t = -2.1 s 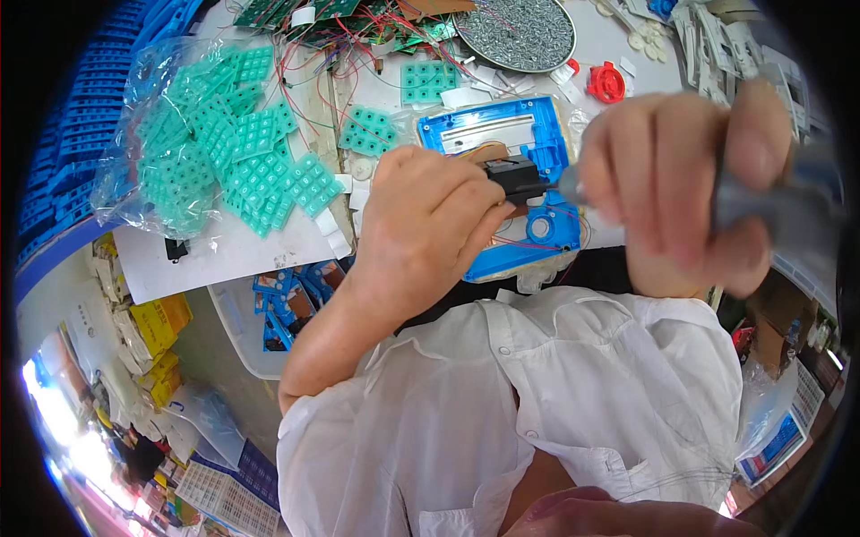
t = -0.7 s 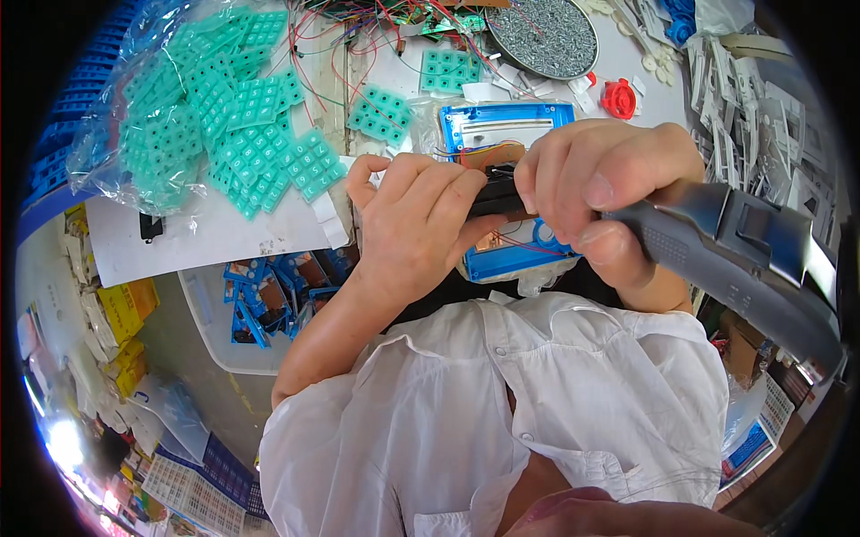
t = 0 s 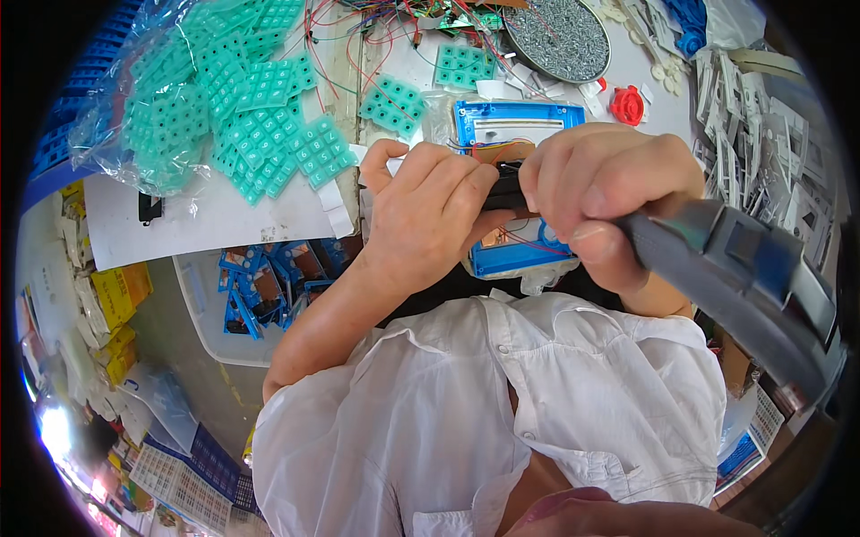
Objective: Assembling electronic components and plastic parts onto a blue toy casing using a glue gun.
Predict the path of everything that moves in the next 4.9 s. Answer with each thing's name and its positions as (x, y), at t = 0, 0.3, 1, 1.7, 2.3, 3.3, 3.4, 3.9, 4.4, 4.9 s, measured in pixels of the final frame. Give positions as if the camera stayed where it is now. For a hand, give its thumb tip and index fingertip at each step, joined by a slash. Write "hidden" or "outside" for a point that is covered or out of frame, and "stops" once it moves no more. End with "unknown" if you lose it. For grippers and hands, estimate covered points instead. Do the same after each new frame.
grey electric screwdriver: (712, 262) (704, 245) (794, 136) (794, 136) (794, 136) (778, 142) (777, 143) (722, 97) (774, 196) (763, 274)
black plastic roller mechanism: (500, 188) (495, 193) (515, 130) (547, 127) (521, 123) (540, 122) stops
left hand: (503, 217)/(489, 175) (504, 215)/(489, 178) (499, 124)/(471, 97) (466, 163)/(468, 153) (465, 165)/(468, 156) (563, 32)/(554, 12) (550, 25)/(541, 14) (561, 29)/(539, 23) (572, 145)/(581, 142) (559, 222)/(567, 213)
right hand: (561, 240)/(591, 199) (523, 220)/(541, 186) (543, 160)/(537, 115) (571, 143)/(552, 99) (547, 136)/(532, 98) unknown

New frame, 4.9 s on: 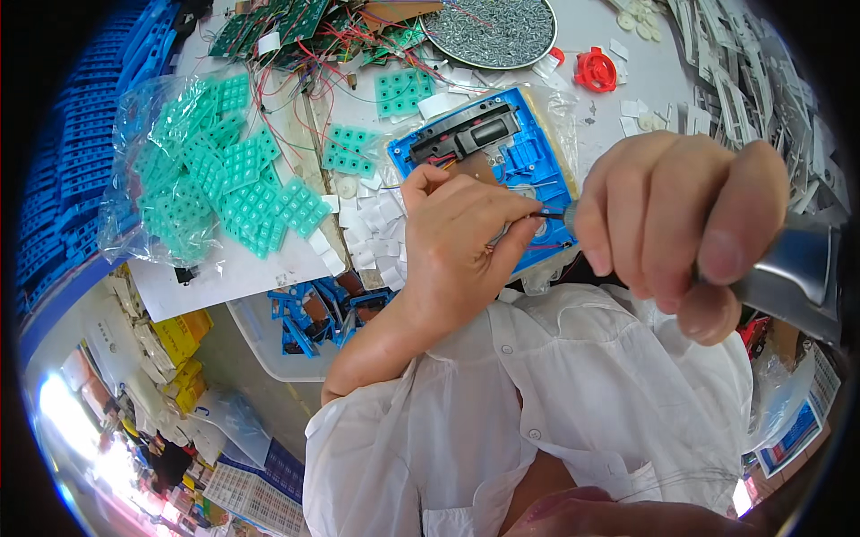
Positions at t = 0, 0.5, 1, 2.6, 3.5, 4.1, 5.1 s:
grey electric screwdriver: (766, 262) (767, 258) (685, 35) (771, 60) stops
blue casing with circuit board: (486, 177) (486, 177) (486, 177) (479, 200) (453, 234) (308, 348) (319, 315)
black plastic roller mechanism: (464, 137) (464, 137) (464, 137) (464, 137) (433, 175) (300, 325) hidden
left hand: (525, 227)/(528, 218) (523, 219)/(519, 215) (502, 184)/(492, 138) (513, 281)/(530, 270) (405, 262)/(399, 220) (291, 355)/(295, 349) (336, 336)/(330, 326)
right hand: (684, 355)/(720, 276) (661, 345)/(708, 271) (528, 28)/outside (503, 184)/(465, 174) (520, 191)/(491, 148) unknown

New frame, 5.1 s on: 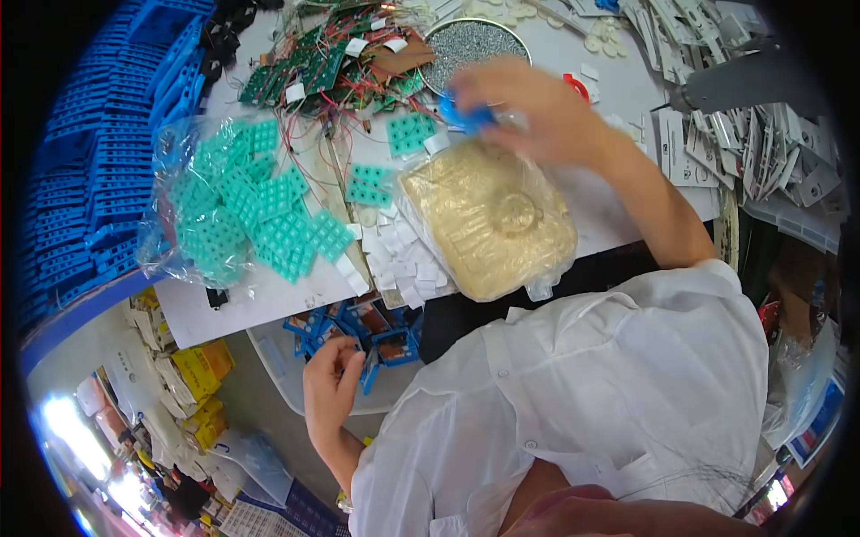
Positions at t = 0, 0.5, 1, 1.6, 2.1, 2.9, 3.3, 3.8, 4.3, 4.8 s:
blue round dial: (466, 114) (515, 205) stops
blue casing with keypad holes: hidden hidden hidden hidden hidden (100, 132) (231, 145) (394, 180) (341, 205) (423, 204)
white printed faceplate: hidden hidden hidden hidden hidden (739, 118) (691, 215) (620, 148) (676, 118) (687, 124)
white plastic faceplate: hidden hidden hidden hidden hidden hidden (696, 207) (563, 88) (655, 95) (662, 107)
left hand: (359, 355)/(353, 347) (510, 270)/(518, 234) (506, 267)/(518, 235) (507, 267)/(525, 234) (196, 91)/(186, 92) (105, 150)/(94, 158) (162, 205)/(160, 177) (316, 223)/(321, 193) (265, 244)/(269, 217) (343, 218)/(352, 191)
right hand: (486, 116)/(463, 95) (548, 223)/(523, 215) (550, 258)/(522, 217) (683, 95)/(693, 73) (722, 102)/(722, 88) (758, 132)/(757, 104) (765, 234)/(747, 186) (698, 139)/(657, 69) (722, 96)/(700, 72) (754, 108)/(740, 90)

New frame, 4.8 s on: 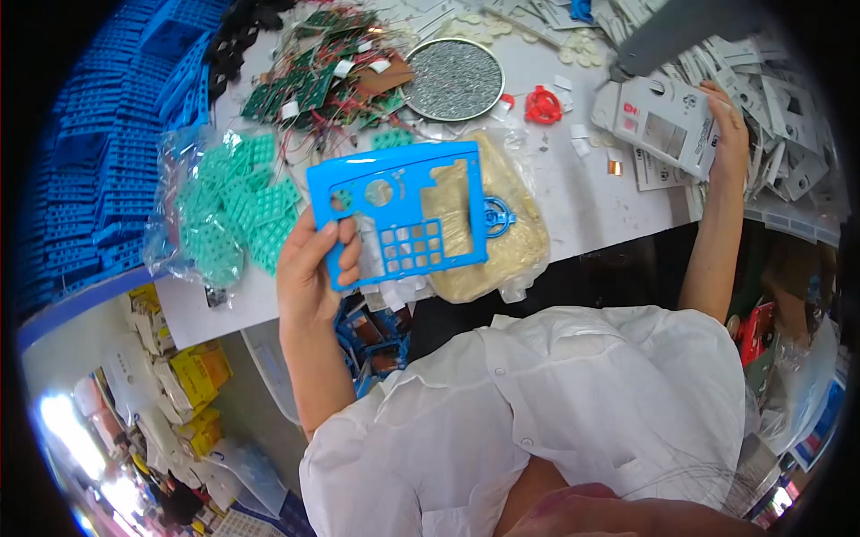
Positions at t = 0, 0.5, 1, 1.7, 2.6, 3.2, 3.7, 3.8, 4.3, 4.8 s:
blue casing with keypad holes: (398, 215) (424, 218) (474, 233) (424, 202) (417, 210) (406, 221) (387, 203) (390, 193) (441, 234) (465, 218)
white printed faceplate: (658, 124) (616, 230) (458, 273) (400, 224) (407, 240) (401, 251) (383, 224) (388, 215) (432, 228) (458, 214)
white plastic faceplate: (625, 107) (588, 92) stops
left hand: (326, 228)/(335, 205) (353, 220)/(370, 207) (422, 261)/(415, 202) (376, 253)/(338, 209) (381, 262)/(343, 222) (355, 278)/(349, 243) (346, 249)/(338, 220) (345, 246)/(337, 217) (401, 236)/(373, 178) (433, 239)/(412, 199)
right hand: (724, 98)/(709, 83) (664, 166)/(640, 160) (493, 239)/(469, 179) (455, 249)/(447, 175) (447, 258)/(433, 197) (458, 265)/(435, 201) (464, 255)/(434, 200) (472, 249)/(442, 196) (520, 181)/(508, 109) (504, 213)/(489, 152)

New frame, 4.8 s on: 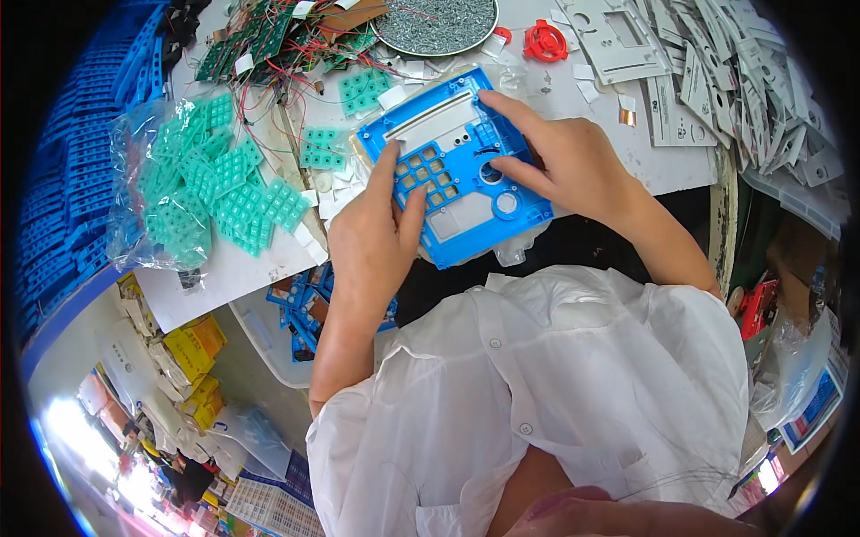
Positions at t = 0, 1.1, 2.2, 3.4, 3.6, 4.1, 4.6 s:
small white round disc: hidden hidden hidden (586, 93) (501, 187) (506, 188) (479, 173)
left hand: (417, 192)/(391, 147) (445, 241)/(458, 194) (437, 231)/(454, 193) (434, 227)/(451, 185) (477, 226)/(469, 210) (478, 222)/(469, 203) (463, 218)/(472, 184)
right hand: (501, 162)/(484, 92) (604, 76)/(596, 63) (652, 104)/(647, 82) (586, 102)/(581, 92) (517, 185)/(502, 168) (524, 189)/(531, 184) (495, 175)/(511, 173)

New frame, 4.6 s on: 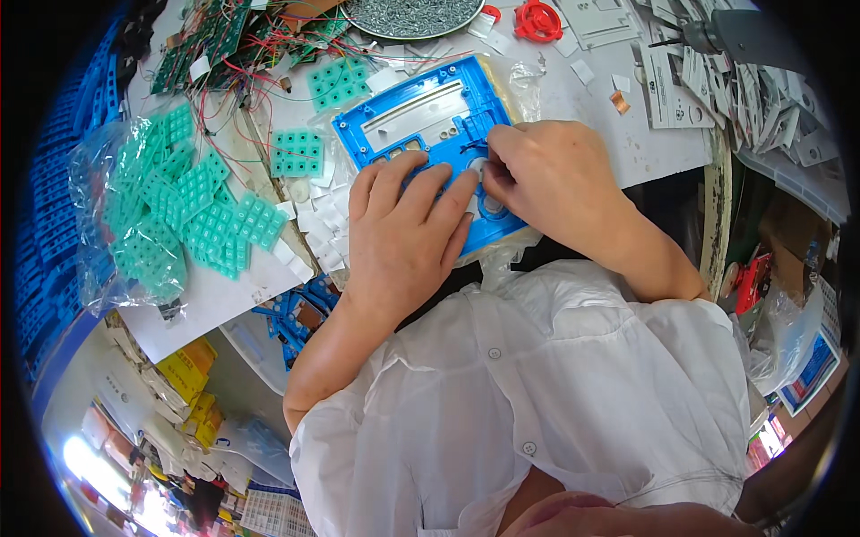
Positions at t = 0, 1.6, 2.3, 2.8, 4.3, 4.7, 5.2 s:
grey electric screwdriver: (759, 40) (657, 3) (770, 195) (723, 162) hidden hidden (728, 14)
green rubber keypad: (258, 222) (258, 222) (258, 222) (258, 222) (262, 235) (395, 174) (448, 71)
left hand: (460, 218)/(469, 181) outside (491, 200)/(498, 192) (488, 215)/(475, 186) (285, 228)/(262, 226) (393, 201)/(392, 187) (450, 239)/(449, 208)

